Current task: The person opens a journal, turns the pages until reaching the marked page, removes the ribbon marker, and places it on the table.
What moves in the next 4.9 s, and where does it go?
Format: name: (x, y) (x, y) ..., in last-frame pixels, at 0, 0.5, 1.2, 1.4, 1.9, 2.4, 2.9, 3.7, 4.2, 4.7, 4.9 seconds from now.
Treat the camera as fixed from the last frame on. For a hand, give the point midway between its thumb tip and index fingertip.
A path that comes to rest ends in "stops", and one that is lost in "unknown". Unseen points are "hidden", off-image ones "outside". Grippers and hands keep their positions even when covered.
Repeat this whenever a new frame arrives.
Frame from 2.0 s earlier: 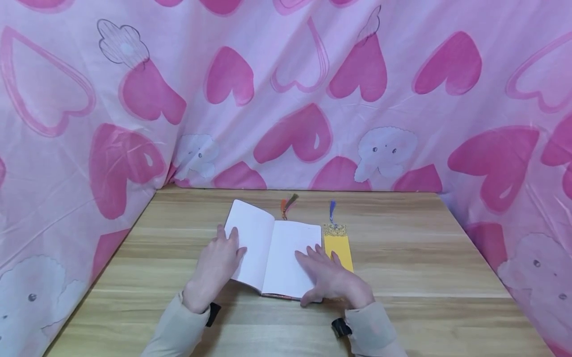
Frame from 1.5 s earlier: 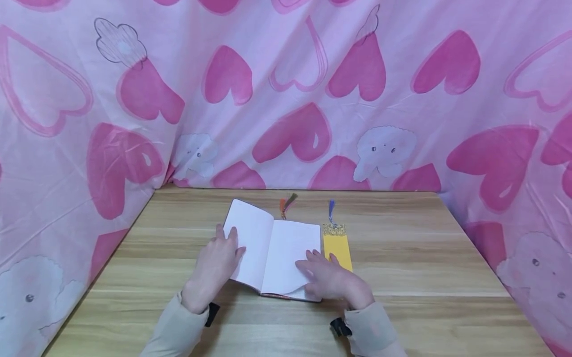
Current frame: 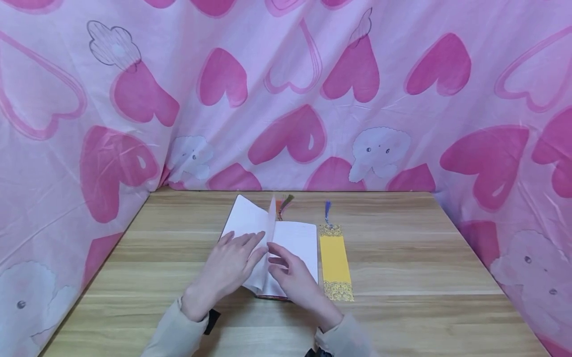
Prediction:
left hand: (265, 244) (274, 255) (249, 261) (249, 264) (241, 266) (239, 272) (239, 269) (249, 253) (255, 244) (261, 243) (264, 248)
right hand: (266, 255) (254, 273) (268, 286) (279, 283) (293, 282) (300, 280) (297, 259) (267, 244) (257, 255) (250, 266) (248, 272)

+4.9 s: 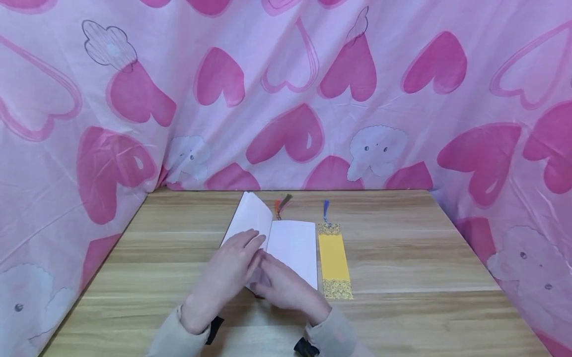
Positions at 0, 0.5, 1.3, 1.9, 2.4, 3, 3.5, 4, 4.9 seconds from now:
left hand: (263, 248) (260, 259) (254, 262) (255, 262) (260, 256) (270, 245) (263, 254) (251, 258) (250, 266)
right hand: (248, 271) (250, 290) (282, 282) (289, 277) (286, 260) (271, 245) (249, 274) (250, 291) (279, 257)

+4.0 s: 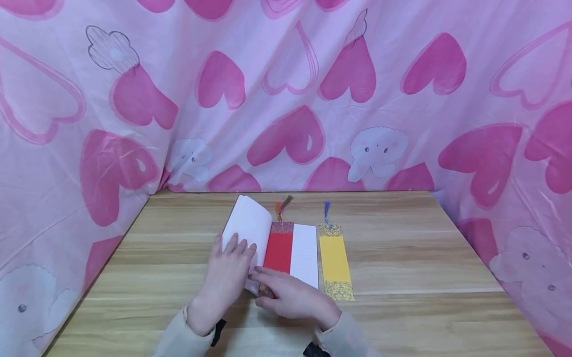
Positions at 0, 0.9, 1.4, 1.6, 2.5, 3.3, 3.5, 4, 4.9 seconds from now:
red bookmark with orange tassel: (278, 259) (278, 259) (275, 260) (274, 259) (295, 244) (363, 218) (366, 235) (362, 256) (360, 260)
right hand: (251, 292) (280, 258) (294, 242) (293, 245) (308, 238) (377, 212) (380, 230) (375, 254) (370, 259)

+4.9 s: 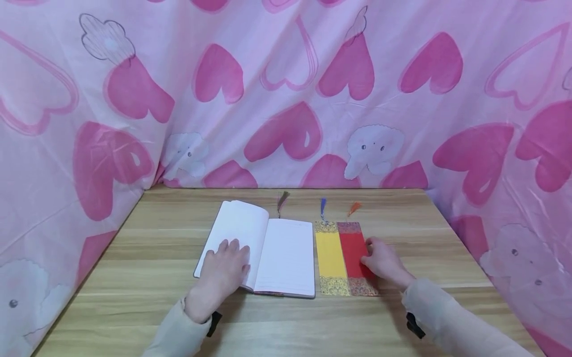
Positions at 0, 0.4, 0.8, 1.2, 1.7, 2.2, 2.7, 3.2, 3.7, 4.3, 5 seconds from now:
left hand: (246, 266) (246, 265) (246, 265) (245, 265) (244, 266) (249, 259) (252, 264) (265, 248) (270, 240) (254, 258) (249, 264)
right hand: (365, 255) (363, 249) (344, 221) (307, 237) (293, 267) (285, 277) (290, 264) (285, 236) (257, 255) (254, 280) (280, 278)

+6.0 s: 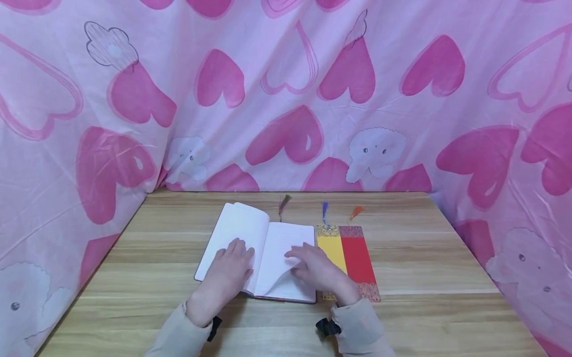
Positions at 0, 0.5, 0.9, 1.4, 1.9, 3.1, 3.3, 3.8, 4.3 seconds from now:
left hand: (251, 266) (266, 246) (266, 234) (264, 235) (267, 241) (260, 255) (259, 256) (255, 257) (255, 258)
right hand: (288, 267) (289, 240) (267, 250) (250, 267) (246, 278) (264, 290) (270, 282) (278, 279) (281, 282)

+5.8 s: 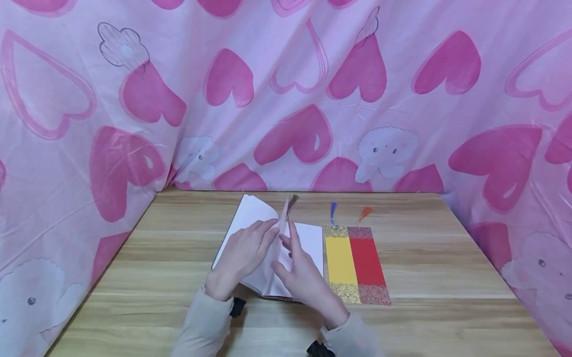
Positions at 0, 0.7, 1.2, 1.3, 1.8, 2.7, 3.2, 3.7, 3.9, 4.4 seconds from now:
left hand: (278, 227) (284, 238) (273, 245) (270, 246) (268, 247) (261, 248) stops
right hand: (281, 242) (254, 290) (265, 293) (272, 290) (287, 285) (304, 295) (307, 294) (306, 290) (304, 285) (278, 250)

